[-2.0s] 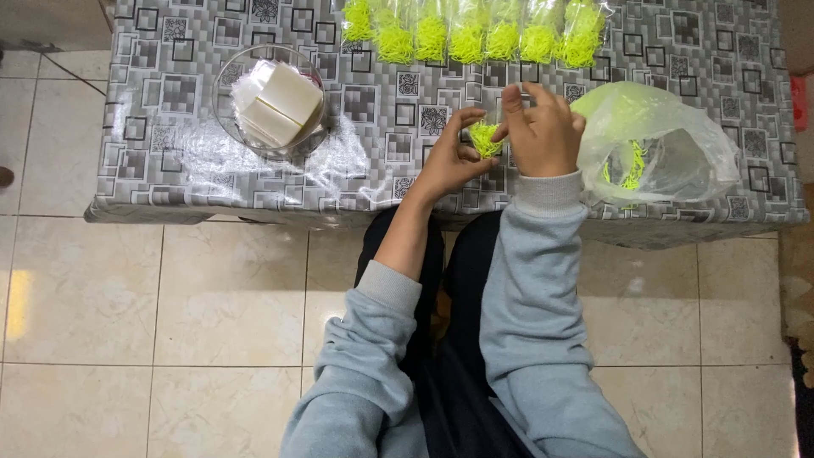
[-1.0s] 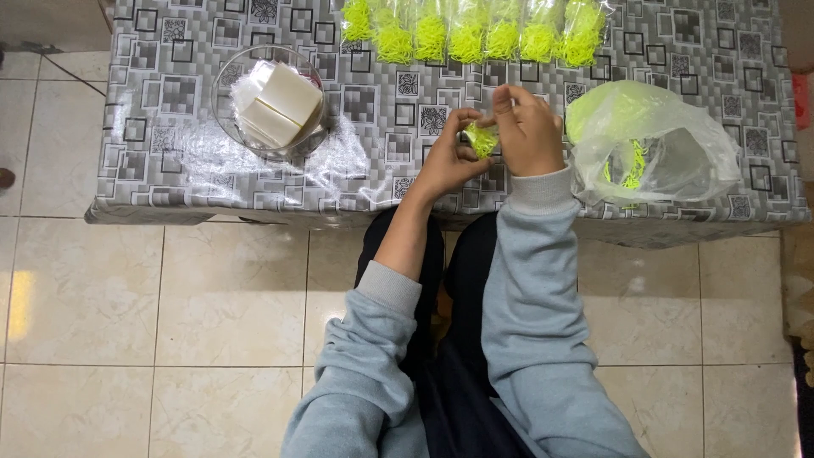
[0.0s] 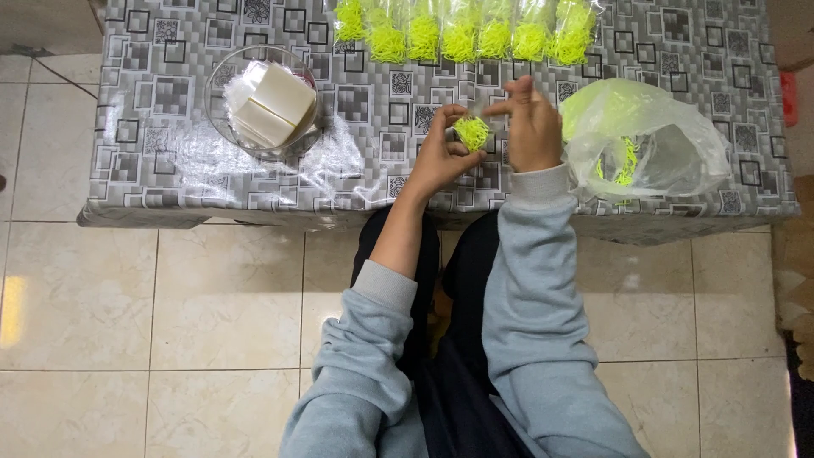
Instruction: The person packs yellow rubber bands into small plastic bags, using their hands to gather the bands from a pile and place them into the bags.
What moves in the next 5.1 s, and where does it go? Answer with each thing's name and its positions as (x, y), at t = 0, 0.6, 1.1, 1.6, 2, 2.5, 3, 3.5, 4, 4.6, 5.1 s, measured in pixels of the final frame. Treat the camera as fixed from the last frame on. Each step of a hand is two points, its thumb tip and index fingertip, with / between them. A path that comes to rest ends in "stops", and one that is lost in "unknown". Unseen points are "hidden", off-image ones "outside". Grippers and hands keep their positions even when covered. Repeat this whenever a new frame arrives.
large translucent plastic bag of bands: (644, 139) (641, 136) (640, 128) (635, 129) (626, 138) (624, 144) (639, 150) stops
pinch of yellow rubber bands: hidden hidden hidden hidden (610, 149) (608, 151) (575, 141) (532, 128) (475, 111) (467, 117) hidden
right hand: (528, 83)/(484, 115) (634, 175)/(633, 149) (633, 142)/(640, 129) (609, 142)/(623, 131) (626, 151)/(625, 146) (616, 157)/(625, 153) (629, 156)/(642, 151) (617, 151)/(623, 137) (482, 108)/(480, 106) (472, 97)/(464, 115) (505, 64)/(483, 119)

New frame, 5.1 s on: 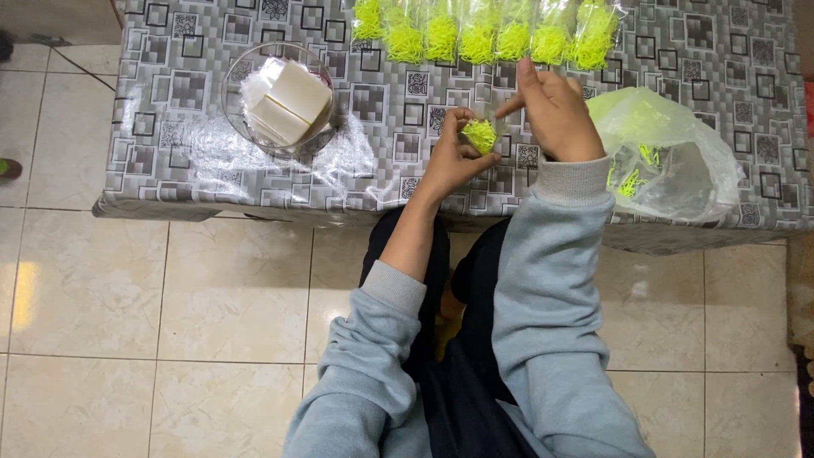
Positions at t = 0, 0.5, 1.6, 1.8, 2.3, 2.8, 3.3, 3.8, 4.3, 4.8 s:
small clear bag of yellow rubber bands: (480, 132) (482, 135) (482, 134) (481, 133) (476, 128) (474, 121) (476, 118) (430, 98) (426, 99) (419, 82)
left hand: (496, 156)/(474, 120) (498, 157)/(478, 122) (496, 156)/(478, 118) (496, 156)/(478, 117) (495, 151)/(470, 113) (489, 136)/(464, 110) (457, 114)/(467, 112) (406, 95)/(413, 93) (403, 98)/(411, 92) (427, 107)/(386, 76)
right hand: (523, 60)/(499, 116) (511, 59)/(489, 128) (522, 54)/(489, 119) (506, 61)/(477, 119) (524, 52)/(486, 113) (483, 108)/(495, 84) (482, 98)/(497, 53) (456, 94)/(462, 67) (443, 91)/(443, 78) (438, 84)/(436, 79)

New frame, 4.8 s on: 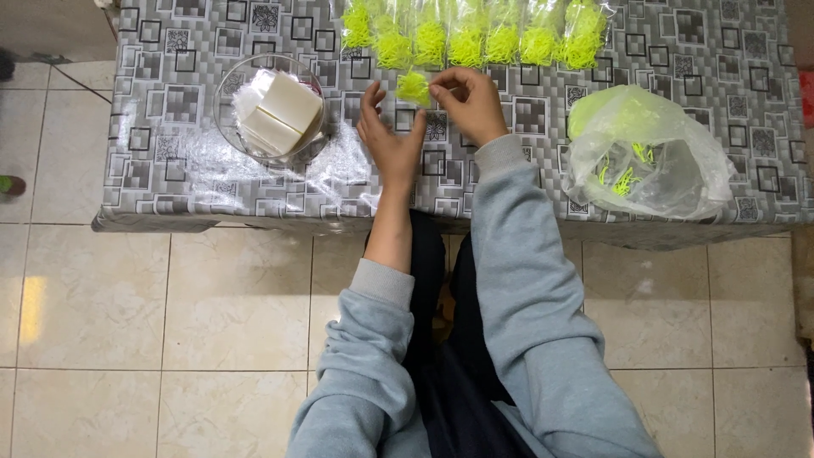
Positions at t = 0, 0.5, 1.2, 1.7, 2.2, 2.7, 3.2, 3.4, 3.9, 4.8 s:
small clear bag of yellow rubber bands: (412, 88) (400, 93) (376, 77) (351, 43) stops
left hand: (421, 112)/(379, 83) (423, 105)/(383, 90) (395, 90)/(362, 79) (370, 56)/(342, 54) (375, 59)/(349, 57) (383, 71)/(356, 67) (395, 107)/(388, 104) (338, 89)/(333, 83) (268, 91)/(269, 84) (280, 100)/(270, 86)

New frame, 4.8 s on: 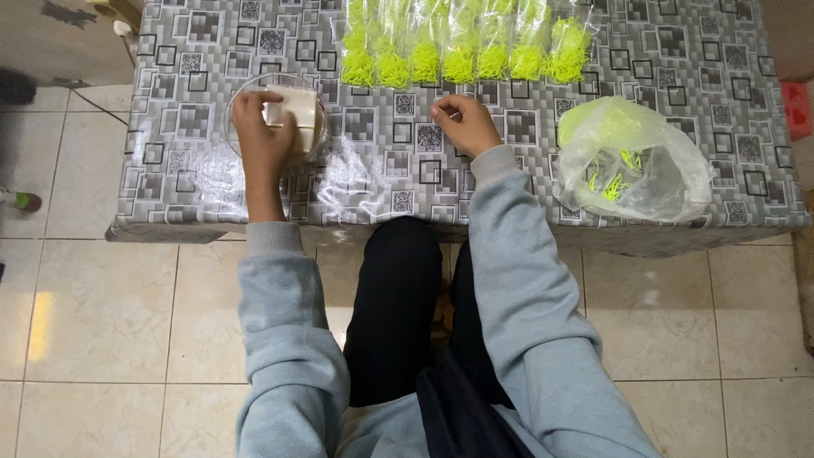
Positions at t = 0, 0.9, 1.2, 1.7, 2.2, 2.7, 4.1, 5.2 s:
small empty clear plastic bag: hidden (253, 102) (235, 97) (428, 103) (455, 114) (454, 118) (459, 121) (458, 131)
left hand: (288, 117)/(278, 103) (260, 101)/(258, 101) (240, 88)/(235, 90) (429, 98)/(419, 89) (453, 124)/(442, 106) (440, 106)/(439, 106) (462, 122)/(461, 111) (457, 125)/(462, 121)
right hand: (434, 109)/(431, 109) (435, 110)/(432, 108) (434, 108)/(432, 106) (434, 91)/(425, 93) (467, 90)/(463, 94) (460, 96)/(467, 106) (456, 107)/(459, 102) (451, 126)/(469, 128)

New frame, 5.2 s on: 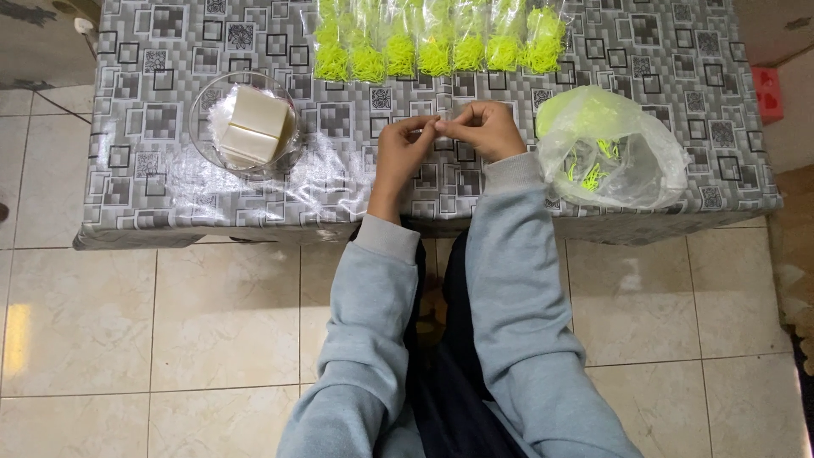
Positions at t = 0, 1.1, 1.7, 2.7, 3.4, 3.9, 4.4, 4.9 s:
small empty clear plastic bag: (439, 130) (440, 110) (451, 116) (443, 116) (460, 112) (457, 131) (446, 138) (448, 142)
left hand: (438, 125)/(443, 120) (401, 109)/(422, 100) (435, 128)/(450, 110) (448, 131)/(444, 112) (442, 131)/(435, 117) (462, 161)/(462, 114) (470, 181)/(461, 127) (461, 172)/(468, 126)
right hand: (432, 125)/(450, 127) (458, 87)/(450, 76) (463, 82)/(447, 94) (448, 86)/(450, 80) (475, 84)/(463, 92) (459, 95)/(446, 111) (451, 103)/(421, 129) (450, 112)/(435, 133)

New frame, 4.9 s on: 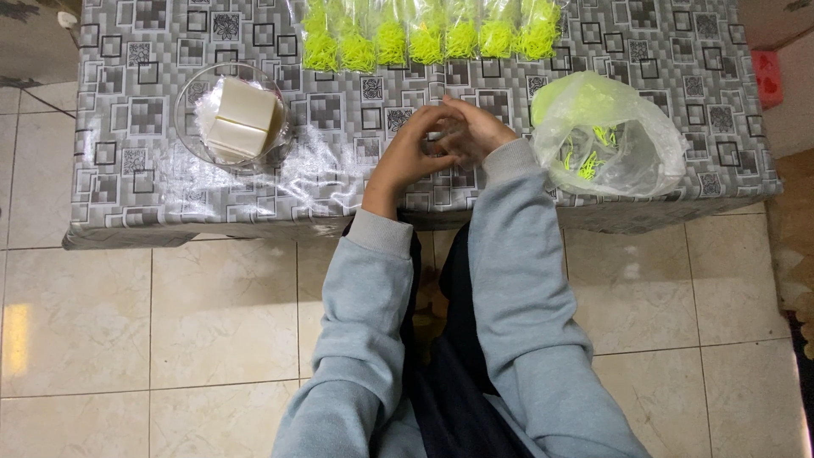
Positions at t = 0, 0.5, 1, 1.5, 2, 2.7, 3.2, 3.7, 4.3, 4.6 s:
small empty clear plastic bag: (444, 132) (467, 120) (470, 104) (431, 102) (448, 112) (440, 106) (440, 116) (439, 114) (439, 117) (446, 115)
left hand: (458, 163)/(464, 115) (454, 138)/(450, 112) (451, 118)/(453, 103) (427, 103)/(411, 110) (438, 114)/(440, 108) (430, 111)/(421, 107) (435, 119)/(438, 123) (443, 122)/(435, 126) (423, 132)/(441, 121) (417, 119)/(440, 129)
right hand: (446, 101)/(430, 123) (481, 70)/(457, 86) (494, 68)/(463, 90) (425, 132)/(430, 57) (433, 123)/(435, 105) (432, 117)/(430, 85) (425, 120)/(425, 102) (434, 125)/(425, 103) (427, 132)/(423, 109) (428, 128)/(430, 107)

